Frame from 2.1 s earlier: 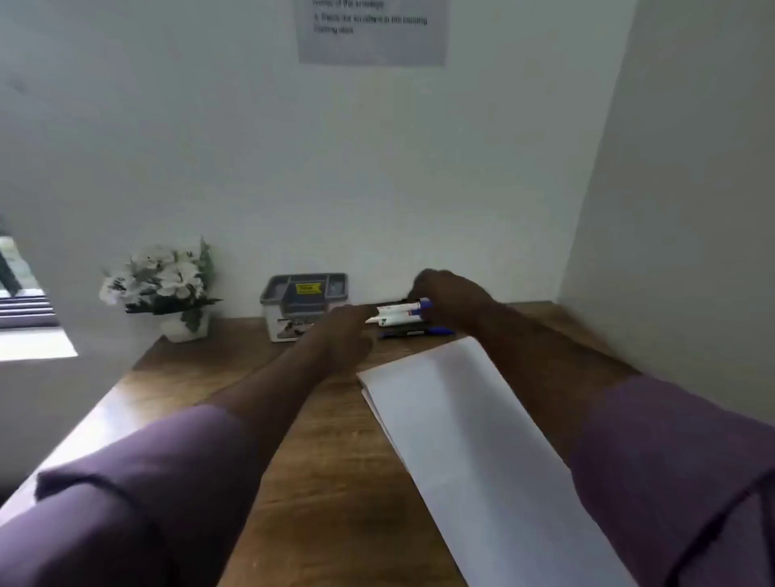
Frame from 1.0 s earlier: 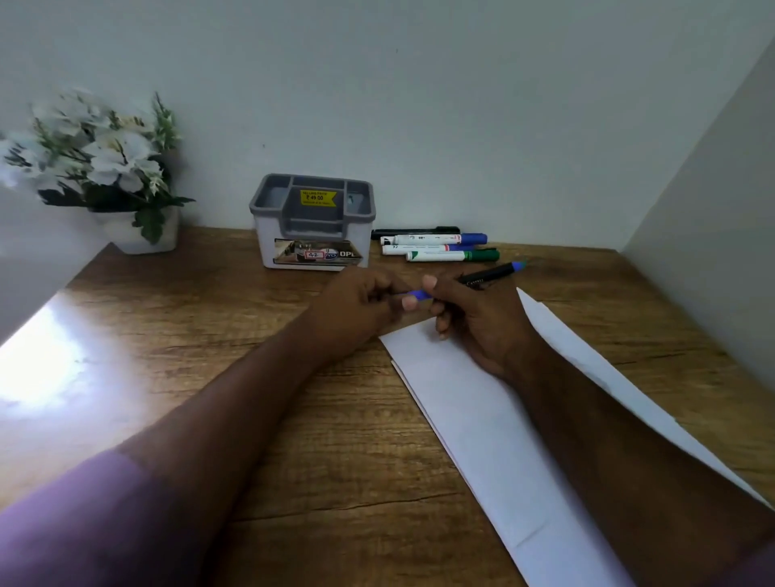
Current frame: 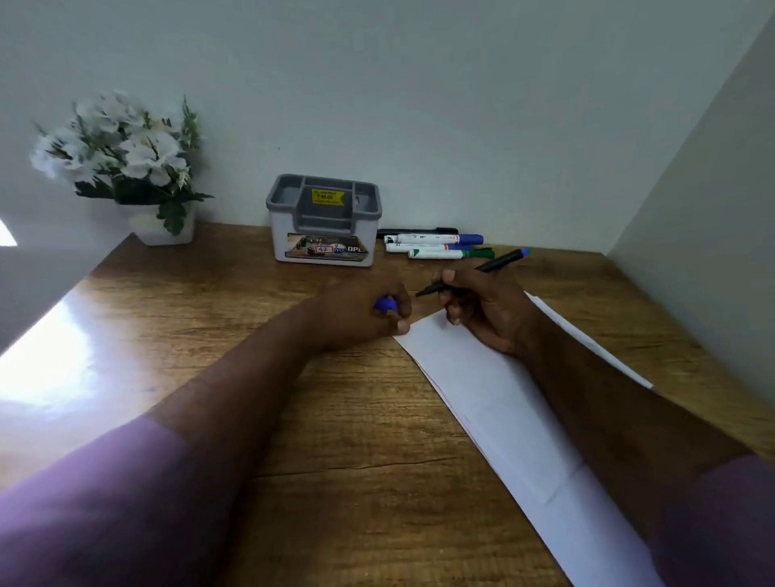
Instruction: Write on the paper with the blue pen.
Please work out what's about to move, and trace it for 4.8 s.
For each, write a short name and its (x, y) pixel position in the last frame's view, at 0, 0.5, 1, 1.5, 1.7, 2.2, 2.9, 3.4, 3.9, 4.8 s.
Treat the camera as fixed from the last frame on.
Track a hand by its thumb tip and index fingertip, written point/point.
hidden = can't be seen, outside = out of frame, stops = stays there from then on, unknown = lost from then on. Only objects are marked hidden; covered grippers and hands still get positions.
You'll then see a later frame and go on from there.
black-barrelled blue pen: (475, 272) (467, 292) (460, 299) (463, 294) (465, 290) (468, 286) (468, 282) (464, 292) (469, 282) (458, 291)
right hand: (439, 274)/(439, 279) (419, 311)/(416, 316) (412, 321)/(407, 325) (415, 319)/(413, 323) (417, 314)/(417, 319) (422, 310)/(419, 318) (426, 310)/(425, 319) (422, 315)/(417, 325) (425, 304)/(422, 314) (415, 291)/(420, 291)

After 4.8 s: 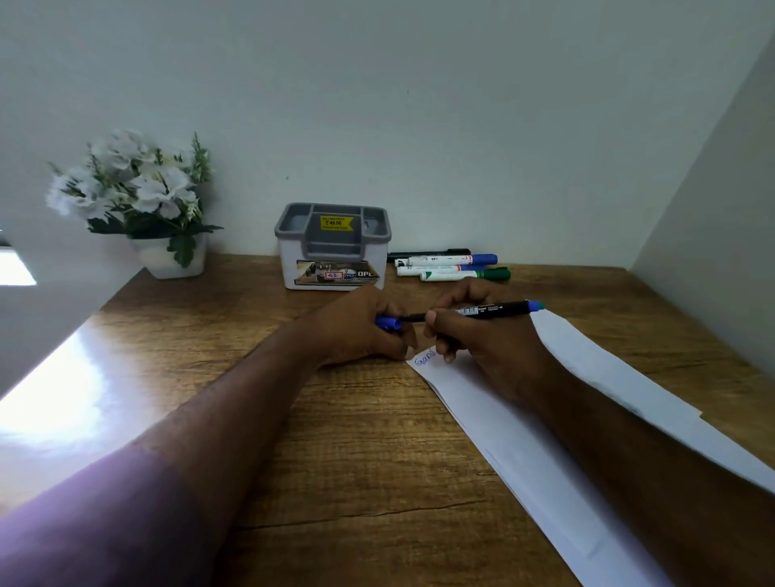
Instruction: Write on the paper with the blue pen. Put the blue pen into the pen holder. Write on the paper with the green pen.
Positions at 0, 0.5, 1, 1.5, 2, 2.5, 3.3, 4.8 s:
black-barrelled blue pen: (475, 312) (427, 317) (407, 280) (372, 157) (381, 225) stops
small blue pen cap: (389, 323) (382, 319) (366, 266) (377, 105) (383, 214) stops
white-barrelled green marker: (464, 275) (464, 275) (464, 275) (464, 275) (464, 275) (446, 273) (487, 264) (485, 305)
green marker cap: (495, 275) (495, 275) (495, 275) (495, 275) (495, 275) (474, 278) (431, 284) (406, 326)
left hand: (416, 352)/(414, 340) (406, 354)/(421, 254) (366, 308)/(368, 243) (315, 263)/(325, 249) (359, 281)/(371, 255) (385, 300)/(397, 281) (434, 288)/(444, 286) (438, 380)/(440, 333)
right hand: (430, 314)/(435, 314) (395, 322)/(386, 310) (373, 273)/(358, 270) (365, 145)/(352, 95) (369, 231)/(386, 153) (442, 284)/(440, 275) (443, 250)/(435, 284) (443, 324)/(444, 334)

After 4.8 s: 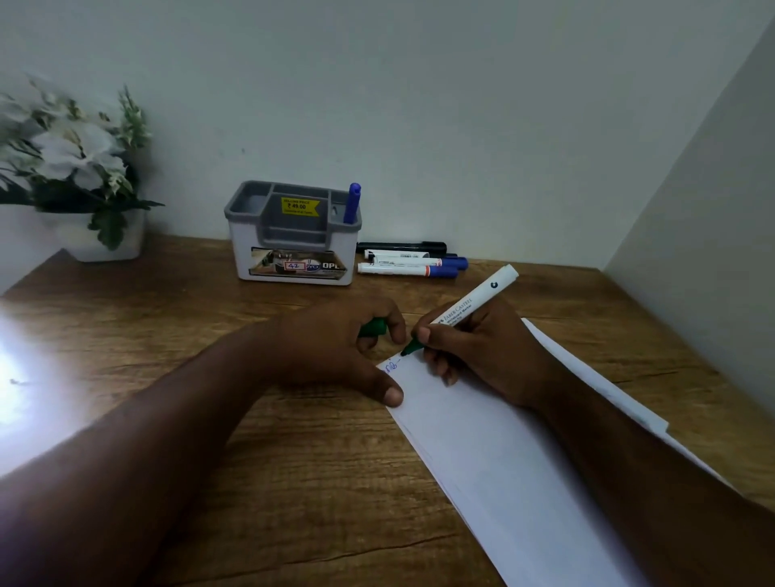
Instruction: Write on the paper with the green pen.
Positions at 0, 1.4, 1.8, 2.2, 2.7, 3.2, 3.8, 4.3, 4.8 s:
white-barrelled green marker: (463, 309) (467, 306) (469, 305) (471, 301) (474, 300) (489, 291) (459, 297) (393, 263) (299, 128)
green marker cap: (374, 327) (374, 327) (374, 327) (373, 327) (375, 328) (374, 328) (375, 320) (348, 301) (292, 50)
left hand: (407, 391)/(411, 337) (405, 389)/(410, 332) (403, 390)/(408, 337) (406, 390)/(408, 337) (404, 390)/(408, 336) (406, 389)/(415, 329) (400, 388)/(404, 264) (382, 325)/(389, 252) (333, 297)/(348, 284)
right hand: (415, 327)/(415, 337) (422, 325)/(428, 334) (426, 324)/(432, 332) (427, 319)/(433, 327) (433, 318)/(438, 324) (441, 307)/(443, 321) (422, 297)/(419, 306) (349, 276)/(353, 275) (334, 188)/(284, 81)

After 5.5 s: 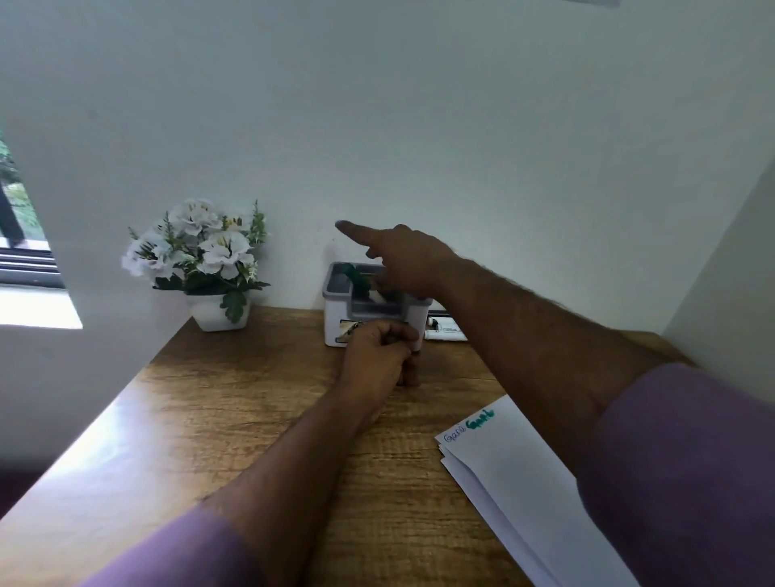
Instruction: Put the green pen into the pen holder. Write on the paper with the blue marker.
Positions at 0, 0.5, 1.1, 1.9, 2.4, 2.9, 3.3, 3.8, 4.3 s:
white-barrelled blue marker: (451, 336) (461, 334) (523, 329) (521, 344) (530, 357) (604, 341) (549, 345) (535, 363) (530, 369)
blue marker cap: hidden hidden (470, 348) (467, 352) (464, 363) (437, 345) (453, 406) stops
stack of white paper: (557, 496) (557, 496) (557, 496) (557, 496) (607, 536) (598, 537) (617, 535) (607, 523) (607, 523)
left hand: (408, 346)/(420, 335) (419, 353)/(428, 349) (495, 354)/(497, 344) (481, 363)/(480, 340) (489, 372)/(495, 355) (453, 356)/(460, 343) (515, 460)/(463, 422) (509, 458)/(463, 422) (505, 458)/(466, 428)
right hand: (376, 274)/(341, 219) (475, 339)/(465, 327) (500, 315)/(491, 340) (507, 326)/(498, 347) (487, 357)/(489, 362) (564, 320)/(573, 333) (505, 347)/(514, 348) (497, 391)/(500, 395) (494, 399)/(496, 402)

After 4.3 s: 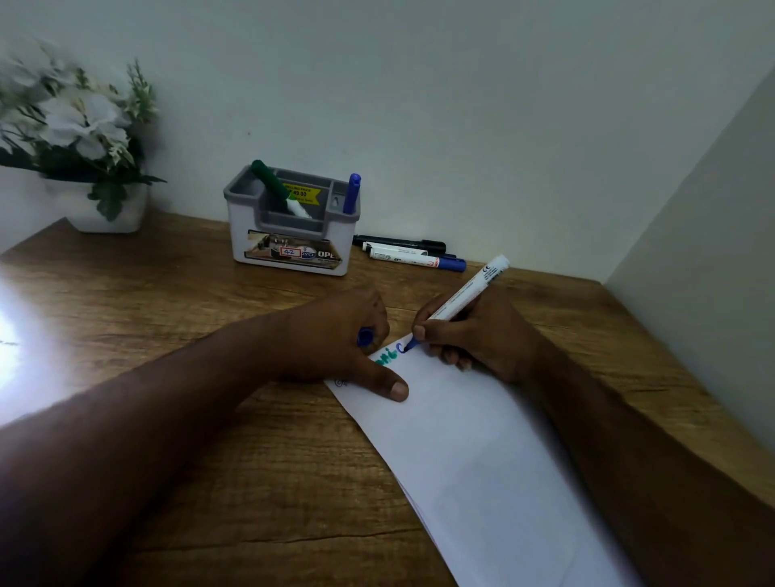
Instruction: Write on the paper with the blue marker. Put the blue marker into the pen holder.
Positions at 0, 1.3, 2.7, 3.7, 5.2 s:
white-barrelled blue marker: (459, 301) (465, 294) (469, 290) (422, 295) (237, 193)
blue marker cap: (366, 336) (364, 338) (364, 337) (364, 302) (227, 164)
left hand: (410, 387)/(372, 355) (413, 393)/(368, 360) (412, 391)/(368, 361) (391, 326)/(391, 292) (238, 219)/(251, 223)
right hand: (411, 327)/(413, 331) (419, 317)/(425, 325) (421, 308)/(425, 318) (385, 298)/(392, 291) (262, 156)/(204, 151)

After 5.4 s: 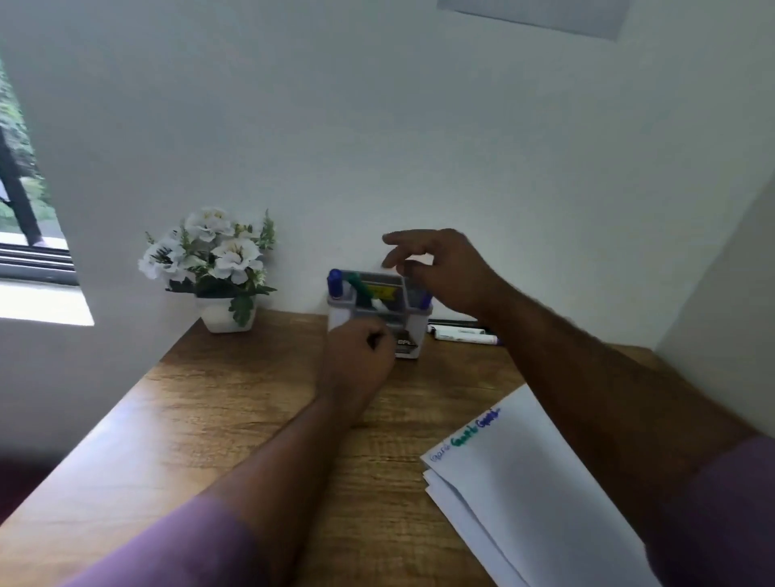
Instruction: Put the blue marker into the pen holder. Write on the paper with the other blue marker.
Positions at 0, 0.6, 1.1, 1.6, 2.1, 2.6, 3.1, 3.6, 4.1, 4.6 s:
white-barrelled blue marker: (467, 338) (476, 339) (528, 338) (588, 340) (544, 364) (541, 369) (541, 366) (545, 366) (548, 363) (551, 359)
blue marker cap: hidden hidden (479, 365) (473, 381) (467, 395) (461, 409) stops
left hand: (387, 331)/(395, 338) (445, 379)/(455, 344) (507, 370)/(511, 369) (487, 388)/(491, 405) (516, 450)/(500, 390) (515, 450)/(498, 393) stops
right hand: (405, 271)/(384, 267) (494, 346)/(482, 329) (497, 349)/(500, 364) (554, 334)/(553, 348) (512, 378)/(517, 386) (508, 383)/(511, 392) (510, 378)/(513, 390) (514, 379)/(519, 390) (520, 377)/(526, 392) (524, 375)/(528, 385)

